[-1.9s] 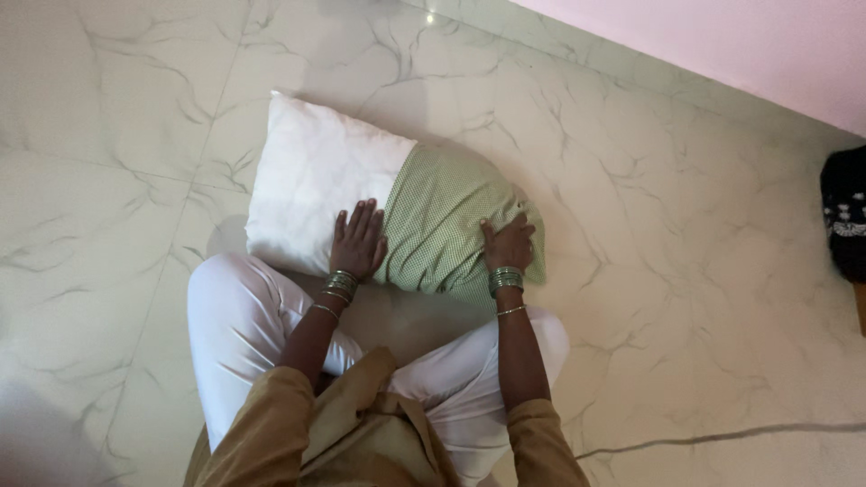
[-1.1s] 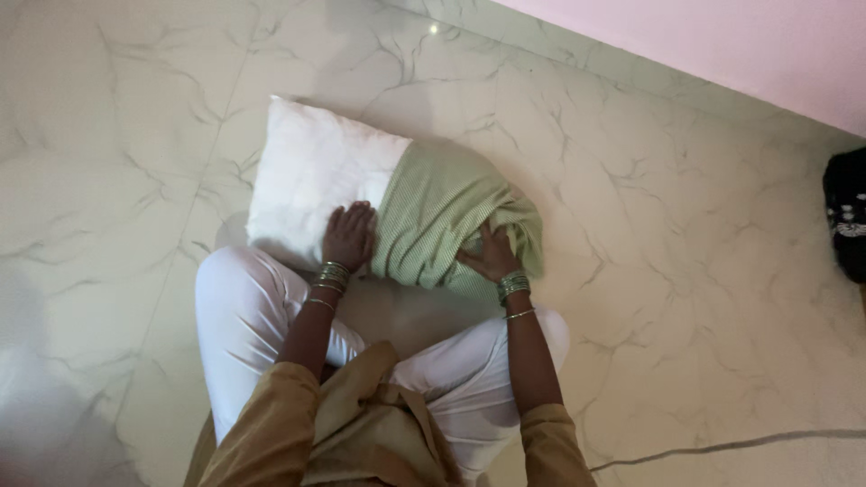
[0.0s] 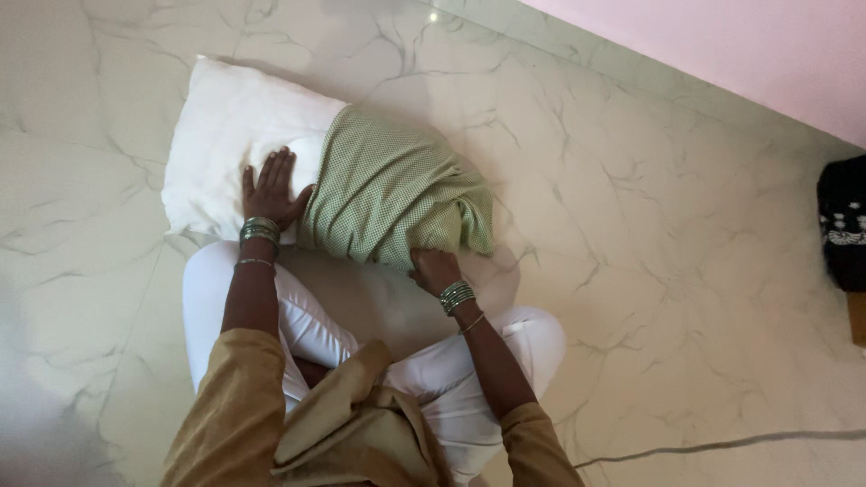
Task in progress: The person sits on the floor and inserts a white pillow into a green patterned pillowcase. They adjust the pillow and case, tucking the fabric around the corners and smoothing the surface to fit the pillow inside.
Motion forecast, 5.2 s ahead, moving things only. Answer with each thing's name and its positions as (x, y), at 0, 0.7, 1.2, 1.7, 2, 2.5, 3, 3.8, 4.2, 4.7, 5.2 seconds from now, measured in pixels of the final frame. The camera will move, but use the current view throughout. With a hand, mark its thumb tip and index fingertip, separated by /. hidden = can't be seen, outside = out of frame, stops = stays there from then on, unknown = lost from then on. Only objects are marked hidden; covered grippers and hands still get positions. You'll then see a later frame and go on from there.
white pillow: (298, 162) (286, 156) (297, 159) (293, 161) (298, 167) (300, 156) (297, 159) (299, 162) (304, 163) (316, 162) (342, 172)
green checked pillowcase: (392, 192) (404, 193) (409, 190) (410, 186) (409, 190) (411, 184) (406, 188) (409, 190) (413, 190) (420, 193) (461, 227)
left hand: (313, 188)/(289, 153) (300, 174)/(271, 140) (302, 183)/(281, 154) (318, 223)/(309, 172) (304, 212)/(312, 173) (301, 210)/(312, 171) (307, 204)/(315, 183) (312, 206)/(319, 187) (312, 208)/(320, 189) (316, 208)/(319, 184) (299, 201)/(306, 180)
right hand: (411, 275)/(419, 265) (525, 292)/(533, 293) (431, 264)/(460, 214) (418, 247)/(426, 205) (420, 253)/(424, 210) (410, 257)/(429, 209) (420, 253)/(427, 208) (418, 254)/(425, 209) (417, 256)/(427, 210) (461, 246)/(465, 217) (525, 277)/(529, 276)

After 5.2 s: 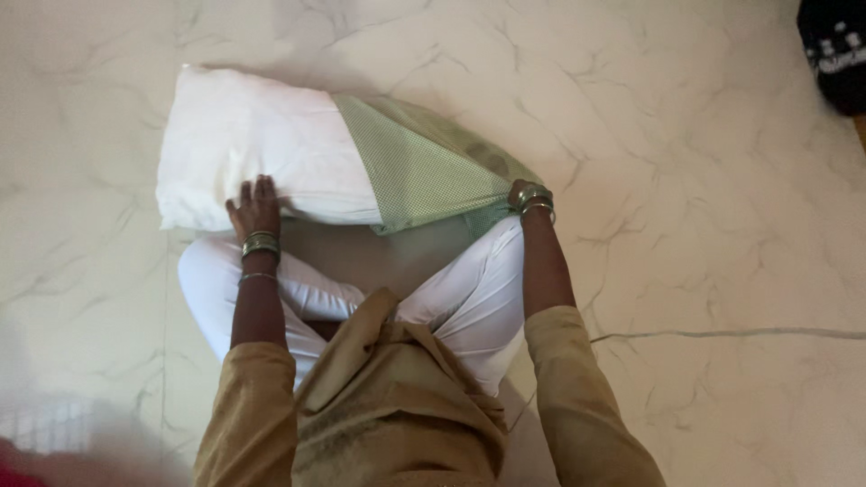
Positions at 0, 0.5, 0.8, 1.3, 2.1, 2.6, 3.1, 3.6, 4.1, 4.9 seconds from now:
white pillow: (298, 154) (256, 178) (245, 174) (251, 170) (302, 174) (234, 161) stops
green checked pillowcase: (436, 168) (474, 190) (469, 193) (480, 188) (532, 158) (409, 202) (347, 254) (354, 254) (311, 288) (303, 250)
left hand: (268, 198)/(266, 175) (196, 212)/(177, 192) (190, 204)/(167, 189) (200, 210)/(174, 184) (302, 236)/(272, 213) (362, 222)/(344, 187) (161, 247)/(161, 211) (155, 276)/(120, 248) (344, 240)/(340, 217) (182, 204)/(174, 202)
right hand: (514, 194)/(518, 192) (556, 193)/(565, 189) (500, 190)/(511, 156) (412, 206)/(413, 176) (570, 142)/(622, 141) (345, 293)/(321, 267) (371, 246)/(354, 226) (418, 174)/(448, 160) (361, 246)/(348, 232) (444, 187)/(442, 172)

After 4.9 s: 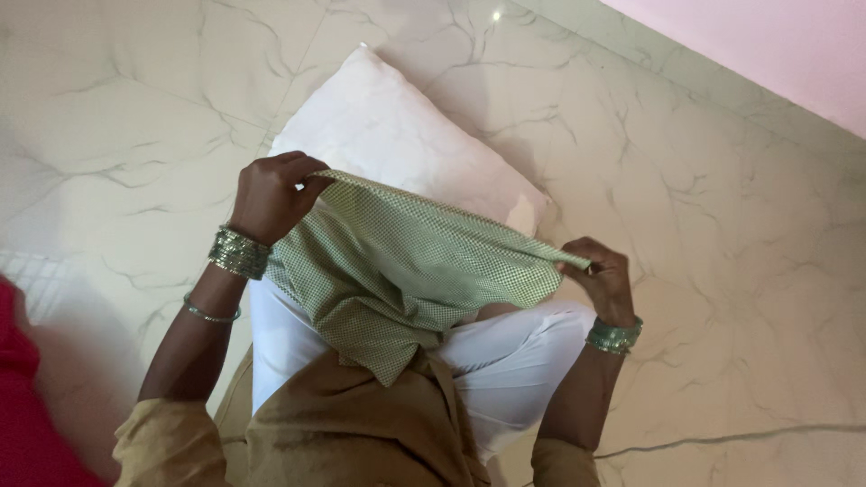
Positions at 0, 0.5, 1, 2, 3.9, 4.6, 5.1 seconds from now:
green checked pillowcase: (406, 264) (435, 231) (498, 103) (492, 116) hidden (424, 208) (423, 215)
left hand: (331, 178)/(325, 173) (350, 100)/(350, 102) (437, 1)/(428, 16) unknown
right hand: (554, 267)/(558, 253) (625, 177)/(615, 179) (643, 74)/(762, 78) (721, 138)/(817, 149) unknown

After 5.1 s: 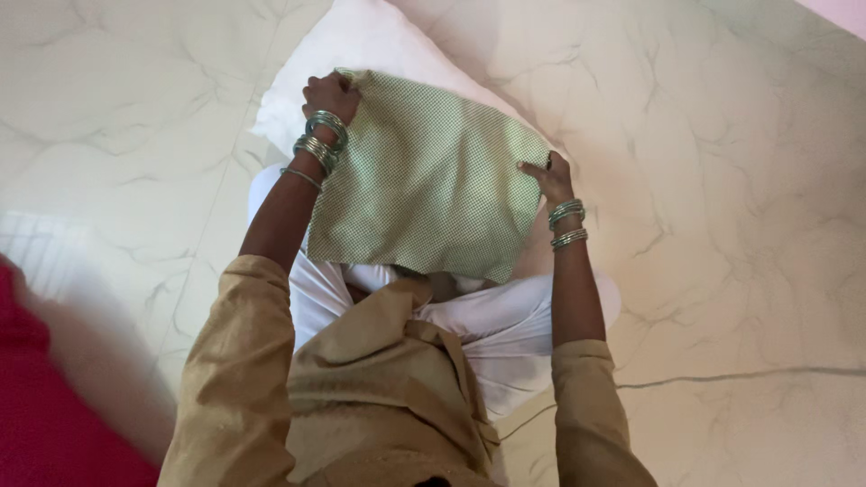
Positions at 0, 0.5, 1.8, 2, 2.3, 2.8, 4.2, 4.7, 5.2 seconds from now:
green checked pillowcase: (426, 176) (443, 124) (433, 147) (438, 155) (440, 159) (423, 144) (370, 148) (373, 139) (380, 110)
left hand: (358, 90)/(345, 89) (373, 45)/(338, 30) (352, 170)/(334, 162) (356, 187)/(338, 171) (358, 206)/(352, 196) (358, 205)/(351, 187) (321, 187)/(307, 161) (321, 184)/(315, 142) (389, 112)/(376, 71)
right hand: (521, 163)/(530, 153) (572, 112)/(583, 97) (523, 210)/(525, 210) (540, 209)/(541, 207) (529, 219)/(539, 212) (499, 137)/(519, 97) (413, 253)/(410, 204) (444, 162)/(453, 157) (389, 102)/(395, 81)

